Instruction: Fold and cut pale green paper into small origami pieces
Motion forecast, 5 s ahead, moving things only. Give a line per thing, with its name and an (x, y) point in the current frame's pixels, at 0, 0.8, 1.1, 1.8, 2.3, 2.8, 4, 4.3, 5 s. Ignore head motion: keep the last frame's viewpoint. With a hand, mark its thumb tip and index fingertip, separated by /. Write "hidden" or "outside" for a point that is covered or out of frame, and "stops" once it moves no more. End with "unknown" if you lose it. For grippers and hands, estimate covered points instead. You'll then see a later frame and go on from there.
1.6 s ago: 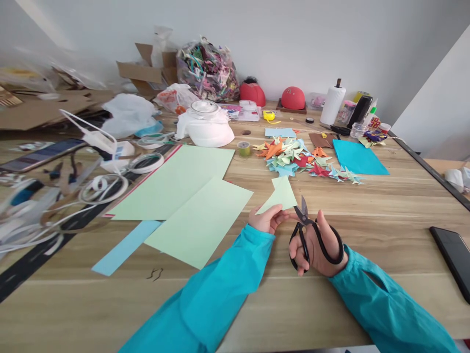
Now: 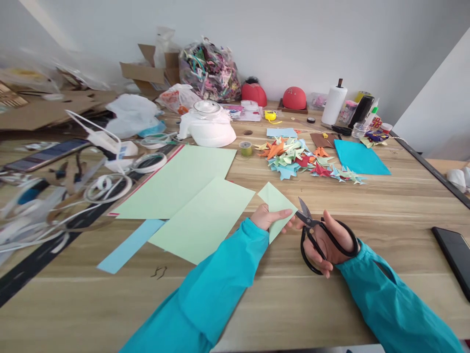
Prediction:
folded pale green paper triangle: (280, 210) (281, 210) (280, 210) (280, 211) (279, 211) (279, 211) (276, 210) (280, 212) (284, 219)
right hand: (321, 209)/(290, 230) (320, 209)/(291, 229) (323, 210)/(292, 230) (322, 212)/(292, 230) (321, 212)/(293, 230) (319, 214)/(294, 232) (321, 235)/(293, 234) (325, 226)/(292, 234) (323, 217)/(291, 227)

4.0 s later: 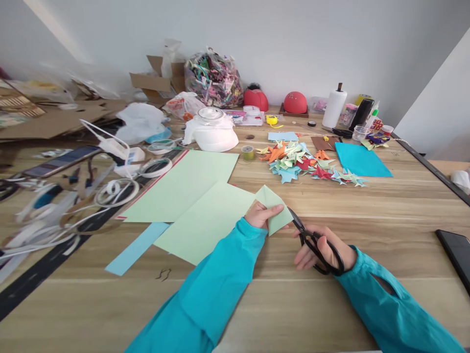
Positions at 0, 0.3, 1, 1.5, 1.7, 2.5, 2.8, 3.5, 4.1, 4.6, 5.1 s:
folded pale green paper triangle: (277, 213) (281, 215) (285, 222) (284, 222) (284, 222) (284, 222) (284, 221) (285, 222) (286, 227) stops
left hand: (287, 207)/(285, 208) (291, 210)/(289, 213) (295, 214)/(293, 215) (294, 214)/(293, 211) (294, 214)/(293, 211) (294, 214)/(292, 211) (294, 214)/(291, 213) (287, 203)/(286, 206) (291, 209)/(289, 212) (292, 208)/(290, 212) (293, 210)/(293, 212)
right hand: (321, 238)/(294, 237) (325, 228)/(293, 237) (324, 219)/(292, 230) (324, 220)/(293, 230) (325, 220)/(293, 230) (322, 221)/(294, 230) (320, 222)/(294, 231) (319, 223)/(296, 233) (332, 221)/(286, 245) (328, 214)/(297, 216) (328, 213)/(296, 213)

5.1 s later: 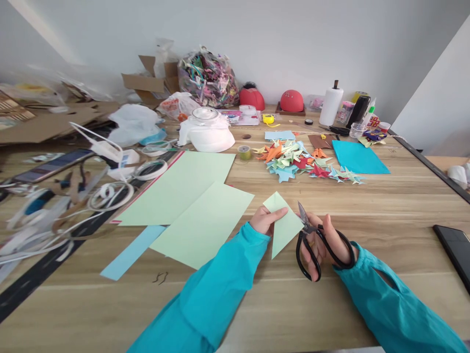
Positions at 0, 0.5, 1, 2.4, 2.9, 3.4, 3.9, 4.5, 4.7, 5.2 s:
black-handled scissors: (314, 235) (313, 235) (313, 236) (313, 237) (312, 237) (316, 220) (322, 212) (338, 206) (340, 205) (343, 203)
folded pale green paper triangle: (285, 226) (284, 226) (284, 225) (283, 225) (282, 223) (292, 215) (290, 218) (315, 206) (317, 205) (319, 202)
left hand: (290, 209)/(290, 211) (288, 208)/(286, 209) (287, 208)/(287, 208) (288, 208)/(285, 209) (285, 205)/(284, 205) (282, 199)/(286, 193) (279, 198)/(284, 192) (292, 207)/(299, 206) stops
right hand: (325, 212)/(293, 212) (324, 214)/(294, 212) (321, 217)/(295, 215) (317, 219)/(293, 217) (309, 223)/(294, 219) (302, 229)/(310, 204) (311, 222)/(315, 200) (325, 209)/(334, 192) (329, 203)/(338, 190) (333, 200)/(340, 192)

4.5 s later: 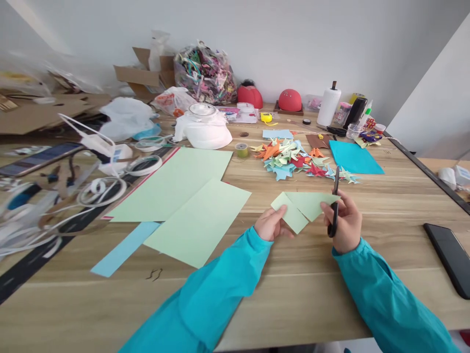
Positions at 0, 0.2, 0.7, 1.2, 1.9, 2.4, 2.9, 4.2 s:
small pale green paper strip: (290, 213) (290, 214) (289, 214) (278, 210) (207, 194) (203, 204) stops
left hand: (288, 205)/(296, 204) (289, 206)/(295, 207) (287, 206)/(296, 204) (279, 198)/(285, 197) (219, 190)/(185, 182) (302, 227)/(304, 217) (299, 226)/(304, 226) (303, 229)/(293, 234)
right hand: (321, 206)/(330, 191) (325, 201)/(334, 189) (329, 198)/(336, 191) (329, 198)/(334, 194) (327, 199)/(332, 192) (315, 208)/(320, 194) (317, 207)/(323, 194) (328, 198)/(332, 187)

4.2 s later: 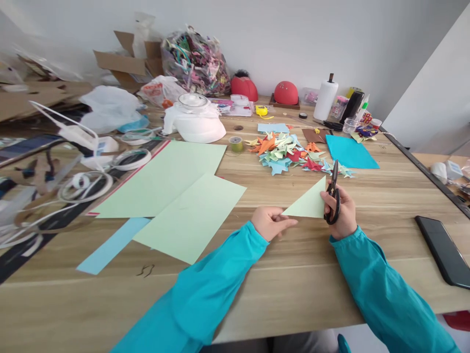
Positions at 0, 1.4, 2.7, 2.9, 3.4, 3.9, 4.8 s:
black-handled scissors: (333, 193) (310, 214) (300, 218) stops
folded pale green paper triangle: (310, 202) (263, 192) (258, 191) stops
left hand: (299, 223)/(289, 228) (285, 201)/(281, 201) (281, 200)/(280, 197) (281, 200)/(279, 197) (281, 200)/(280, 197) (274, 194)/(270, 192) (273, 194)/(271, 195)
right hand: (323, 192)/(327, 182) (297, 217)/(298, 197) (290, 227)/(292, 204) (291, 226)/(292, 205) (291, 226)/(294, 207) (291, 225)/(293, 208) (290, 225)/(293, 200)

